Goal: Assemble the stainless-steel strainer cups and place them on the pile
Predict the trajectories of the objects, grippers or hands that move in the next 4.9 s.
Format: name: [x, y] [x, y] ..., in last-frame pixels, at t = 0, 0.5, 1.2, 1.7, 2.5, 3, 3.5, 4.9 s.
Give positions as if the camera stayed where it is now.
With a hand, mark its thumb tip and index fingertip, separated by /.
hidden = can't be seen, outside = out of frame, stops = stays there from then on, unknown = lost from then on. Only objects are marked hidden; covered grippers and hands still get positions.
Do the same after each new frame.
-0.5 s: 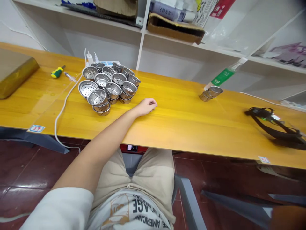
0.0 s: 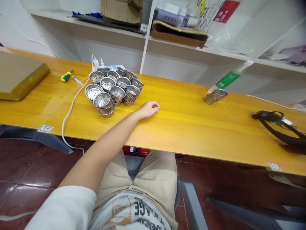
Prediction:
small steel strainer cup: [220, 95] [220, 95] [220, 95] [220, 95] [218, 92] [217, 95] hidden [152, 96]
small steel strainer cup: [214, 97] [214, 97] [214, 97] [214, 97] [211, 95] [212, 97] hidden [196, 102]
small steel strainer cup: [208, 100] [208, 100] [208, 100] [208, 100] [207, 98] [206, 100] hidden [191, 105]
left hand: [158, 109]/[159, 109] [158, 109]/[159, 109] [158, 109]/[158, 109] [158, 109]/[158, 109] [158, 109]/[158, 109] [160, 109]/[159, 110] [158, 108]/[158, 109] [150, 89]/[152, 92]

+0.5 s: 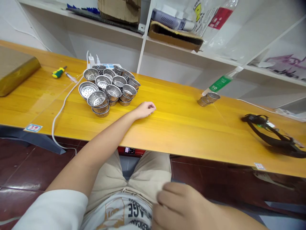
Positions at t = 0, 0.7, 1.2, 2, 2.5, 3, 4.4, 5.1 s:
small steel strainer cup: [212, 97] [212, 97] [212, 97] [212, 95] [211, 98] hidden [149, 97] [152, 104]
small steel strainer cup: [207, 100] [207, 100] [207, 100] [206, 98] [206, 100] hidden [191, 105] [191, 105]
small steel strainer cup: [202, 102] [202, 102] [202, 102] [201, 101] [201, 103] hidden [186, 107] [186, 107]
left hand: [154, 110]/[155, 110] [154, 110]/[155, 111] [154, 110]/[155, 110] [154, 110]/[155, 110] [156, 110]/[156, 111] [154, 110]/[155, 110] [147, 90]/[149, 93] [153, 95]/[154, 97]

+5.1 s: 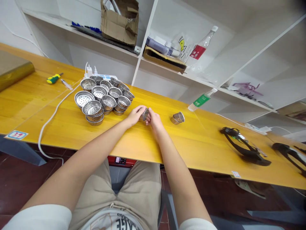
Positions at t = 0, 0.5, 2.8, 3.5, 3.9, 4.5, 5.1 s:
left hand: [146, 107]/[147, 109] [144, 107]/[145, 112] [146, 106]/[146, 113] [145, 107]/[145, 111] [143, 105]/[144, 110] [145, 109]/[141, 110] [139, 110]/[140, 111]
right hand: [149, 105]/[152, 118] [146, 107]/[150, 117] [144, 170]/[152, 177] [151, 117]/[151, 120] [146, 118]/[149, 119] [171, 116]/[180, 113] [176, 114]/[177, 114]

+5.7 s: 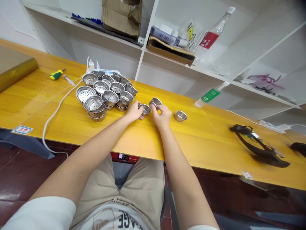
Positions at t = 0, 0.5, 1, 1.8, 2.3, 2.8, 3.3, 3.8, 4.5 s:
small steel strainer cup: [144, 110] [146, 109] [147, 109] [144, 111] [146, 110] [148, 110] stops
small steel strainer cup: [156, 103] [154, 104] [154, 104] [145, 104] [145, 109] [144, 111] [144, 108] stops
left hand: [143, 107]/[142, 104] [146, 109]/[145, 101] [143, 106]/[147, 103] [142, 95]/[146, 106] [147, 100]/[146, 107] [145, 101]/[144, 108] [143, 98]/[144, 106] [140, 97]/[144, 103] [140, 96]/[143, 104]
right hand: [153, 105]/[154, 110] [154, 105]/[155, 110] [154, 105]/[155, 111] [145, 109]/[145, 112] [147, 106]/[148, 117] [146, 107]/[147, 118] [161, 98]/[158, 111] [163, 106]/[161, 113] [162, 113]/[159, 112]

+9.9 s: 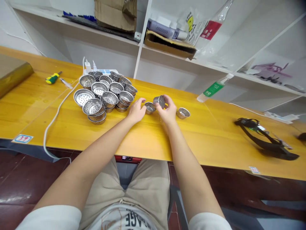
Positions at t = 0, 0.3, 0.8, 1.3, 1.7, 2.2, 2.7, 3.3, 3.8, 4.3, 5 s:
small steel strainer cup: [159, 102] [152, 104] [151, 105] [149, 103] [149, 102] [148, 102] [151, 106] [151, 102] [151, 102] [148, 103] [147, 104]
small steel strainer cup: [183, 113] [183, 113] [183, 113] [183, 113] [183, 113] [183, 113] [183, 113] [179, 110] [165, 98] [153, 100] [150, 103]
left hand: [146, 106]/[147, 101] [149, 112]/[148, 102] [149, 112]/[149, 103] [146, 110]/[146, 99] [149, 105]/[151, 103] [151, 102]/[151, 101] [156, 111]/[162, 95] [150, 108]/[154, 105] [152, 105]/[153, 104] [145, 93]/[155, 102] [144, 94]/[149, 100]
right hand: [156, 103]/[162, 95] [147, 107]/[149, 99] [146, 109]/[148, 100] [147, 108]/[152, 96] [149, 110]/[151, 93] [147, 110]/[149, 93] [148, 110]/[149, 94] [174, 111]/[177, 110] [162, 101]/[162, 103] [147, 107]/[146, 105] [151, 104]/[149, 108]

